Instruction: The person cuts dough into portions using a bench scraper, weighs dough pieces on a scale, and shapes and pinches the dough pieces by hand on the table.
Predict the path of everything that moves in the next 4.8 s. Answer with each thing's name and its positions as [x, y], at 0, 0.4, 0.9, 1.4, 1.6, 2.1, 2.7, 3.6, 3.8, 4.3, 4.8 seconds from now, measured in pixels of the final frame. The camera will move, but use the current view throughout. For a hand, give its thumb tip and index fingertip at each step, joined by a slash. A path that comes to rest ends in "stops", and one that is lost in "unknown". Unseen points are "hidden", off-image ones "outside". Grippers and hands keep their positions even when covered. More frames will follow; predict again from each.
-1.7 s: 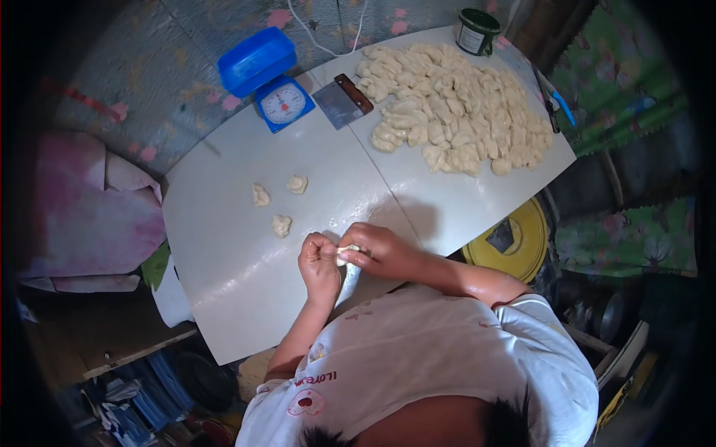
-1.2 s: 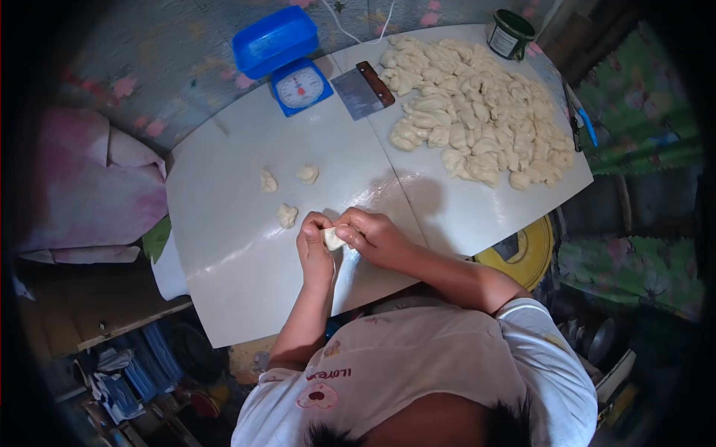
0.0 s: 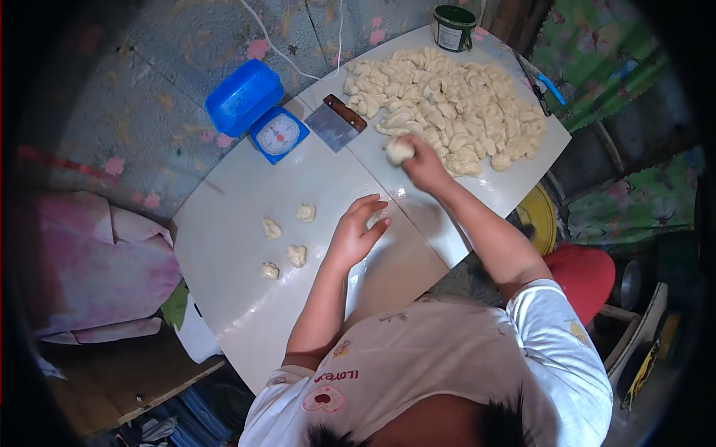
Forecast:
large dough lump: [399, 150] [344, 216] [325, 237] [289, 245] [293, 242] [290, 222] [290, 227] [291, 216] [283, 210] [269, 215] [286, 247]
oblong dough piece: hidden hidden [339, 170] [232, 91] [243, 97] [344, 181] stops
small dough piece: hidden hidden hidden hidden hidden hidden hidden hidden hidden [230, 100] [233, 85]
left hand: [386, 221]/[382, 205] [333, 220]/[324, 177] [332, 229]/[324, 215] [281, 245]/[279, 219] [288, 246]/[283, 220] [281, 220]/[279, 202] [289, 227]/[280, 202] [293, 223]/[286, 190] [286, 213]/[278, 189] [271, 203]/[260, 190] [279, 251]/[286, 235]
right hand: [406, 160]/[398, 146] [362, 201]/[340, 157] [325, 162]/[318, 165] [221, 96]/[219, 81] [236, 107]/[234, 90] [267, 165]/[251, 152] [242, 112]/[232, 103] [294, 190]/[277, 187] [286, 186]/[273, 185] [222, 80]/[219, 80] [221, 73]/[223, 75]

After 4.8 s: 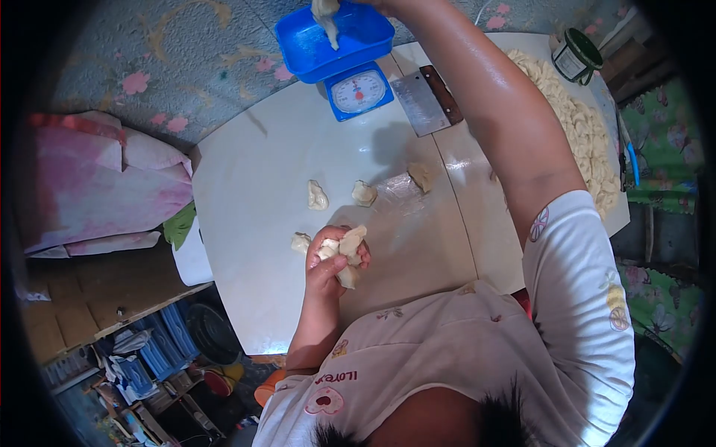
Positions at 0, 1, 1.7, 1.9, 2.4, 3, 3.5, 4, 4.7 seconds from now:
large dough lump: [345, 253] [347, 265] [442, 239] [452, 234] [444, 238] [435, 247] [438, 263] [407, 274] [360, 269]
bench scraper with wooden handle: [427, 101] [427, 101] [427, 101] [427, 101] [430, 102] [484, 146] [421, 213] [489, 241] [489, 241]
small dough piece: [326, 16] [323, 40] [558, 194] [600, 209] hidden hidden hidden hidden hidden
left hand: [336, 257]/[346, 236] [350, 257]/[355, 246] [439, 259]/[441, 228] [452, 249]/[454, 224] [442, 252]/[441, 230] [433, 257]/[432, 242] [436, 273]/[439, 258] [399, 246]/[409, 236] [352, 271]/[360, 240]
right hand: outside [331, 43]/[317, 38] [560, 203]/[564, 188] [600, 193]/[604, 186] [462, 119]/[460, 108] [494, 177]/[494, 141] [451, 233]/[427, 185] [443, 263]/[420, 234] [325, 31]/[328, 24]

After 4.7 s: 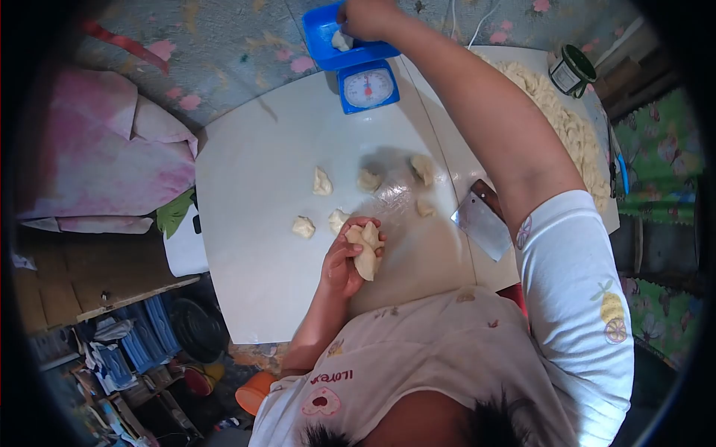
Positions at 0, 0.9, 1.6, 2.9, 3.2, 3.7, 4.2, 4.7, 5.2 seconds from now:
large dough lump: [364, 248] [363, 241] [354, 213] [395, 203] [395, 215] [387, 223] [352, 250] [357, 226] [375, 182]
small dough piece: [341, 40] [340, 41] [356, 155] stops
left hand: [356, 248]/[365, 220] [356, 236]/[363, 211] [350, 215]/[352, 165] [401, 217]/[381, 188] [396, 222]/[377, 219] [389, 228]/[374, 215] [361, 238]/[347, 230] [362, 212]/[359, 188] [383, 184]/[374, 171]
right hand: [348, 27]/[351, 22] [347, 41]/[334, 28] [374, 200]/[346, 192] [402, 199]/[394, 178] [404, 208]/[396, 194] [400, 233]/[381, 197] [470, 129]/[469, 110] [383, 154]/[373, 137] [396, 180]/[386, 156]

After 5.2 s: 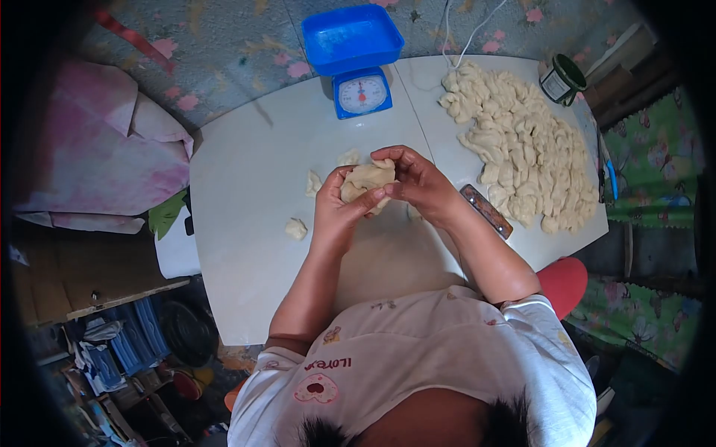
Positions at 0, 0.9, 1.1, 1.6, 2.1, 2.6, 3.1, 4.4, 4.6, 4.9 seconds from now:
large dough lump: [367, 184] [361, 195] [365, 202] [378, 217] [378, 226] [359, 245] [367, 238] [353, 236] [348, 225] [332, 199]
elongated dough piece: hidden hidden hidden hidden hidden [373, 45] [344, 46] [337, 49] [332, 33] [367, 187]
left hand: [374, 186]/[366, 173] [367, 194]/[340, 167] [358, 200]/[347, 179] [385, 218]/[380, 207] [384, 221]/[380, 214] [354, 248]/[360, 235] [353, 250]/[364, 222] [341, 231]/[342, 228] [350, 221]/[347, 196] [355, 200]/[325, 157]
right hand: [387, 182]/[378, 159] [379, 215]/[371, 180] [389, 212]/[379, 189] [412, 204]/[395, 186] [400, 218]/[389, 206] [370, 53]/[350, 32] [338, 30]/[341, 29] [348, 50]/[336, 38] [335, 34]/[322, 20] [351, 171]/[343, 152]

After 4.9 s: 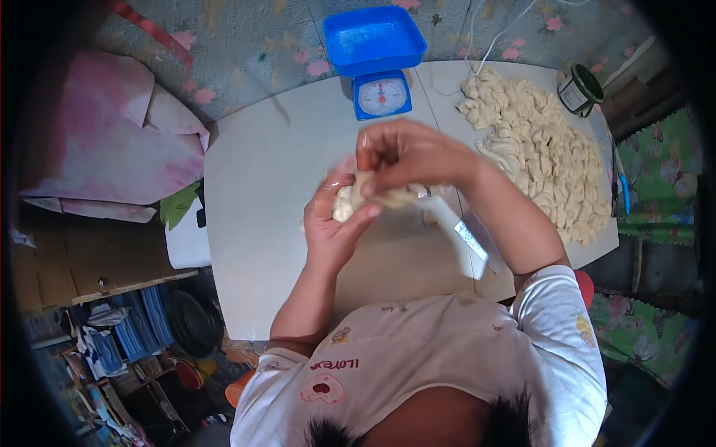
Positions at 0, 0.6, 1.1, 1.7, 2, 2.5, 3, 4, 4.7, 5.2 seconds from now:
large dough lump: [350, 202] [371, 266] [374, 241] [382, 221] [382, 225] [386, 208] [398, 224] [399, 205] [383, 225] [387, 235]
elongated dough piece: [386, 192] [436, 170] hidden hidden hidden hidden hidden hidden hidden [396, 208]
curled dough piece: hidden hidden hidden hidden hidden hidden hidden hidden [414, 194] [361, 20]
left hand: [374, 204]/[345, 159] [374, 261]/[370, 255] [356, 253]/[369, 213] [382, 229]/[369, 207] [390, 232]/[378, 212] [370, 202]/[365, 201] [386, 207]/[391, 180] [405, 211]/[395, 191] [392, 219]/[392, 220] [373, 249]/[386, 221]
right hand: [372, 176]/[364, 156] [415, 182]/[409, 174] [392, 236]/[380, 211] [424, 178]/[416, 158] [397, 228]/[385, 211] [396, 212]/[382, 189] [414, 213]/[394, 210] [418, 192]/[409, 176] [411, 187]/[401, 175] [366, 26]/[363, 11]

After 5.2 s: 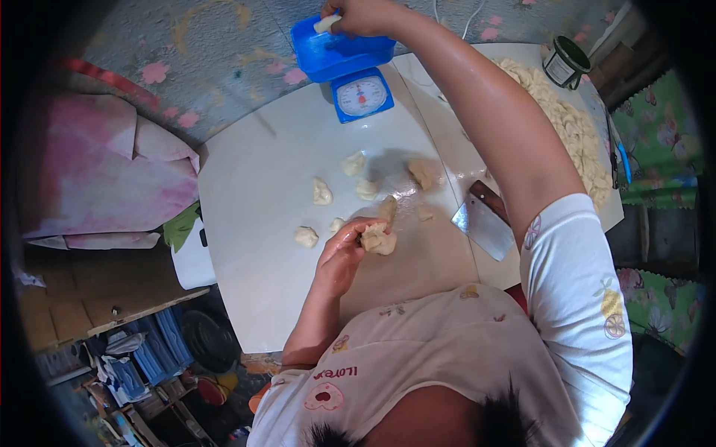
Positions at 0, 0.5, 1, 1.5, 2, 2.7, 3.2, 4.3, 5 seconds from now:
large dough lump: [378, 238] [374, 237] [371, 235] [351, 222] [352, 234] [360, 207] [368, 218] [344, 231] [338, 230]
curled dough piece: [327, 23] [334, 47] [337, 53] [327, 43] [353, 114] [394, 247] stops
left hand: [366, 254]/[376, 224] [370, 252]/[373, 226] [364, 245]/[366, 232] [346, 236]/[341, 208] [340, 230]/[342, 207] [336, 222]/[318, 199] [362, 220]/[351, 214] [348, 233]/[343, 221] [343, 235]/[343, 226]
right hand: [332, 29]/[328, 13] [339, 43]/[341, 35] [328, 29]/[331, 26] [329, 49]/[323, 45] [360, 237]/[336, 218] [386, 207]/[367, 177] [372, 239]/[355, 215] [337, 37]/[335, 30] [333, 46]/[327, 34]

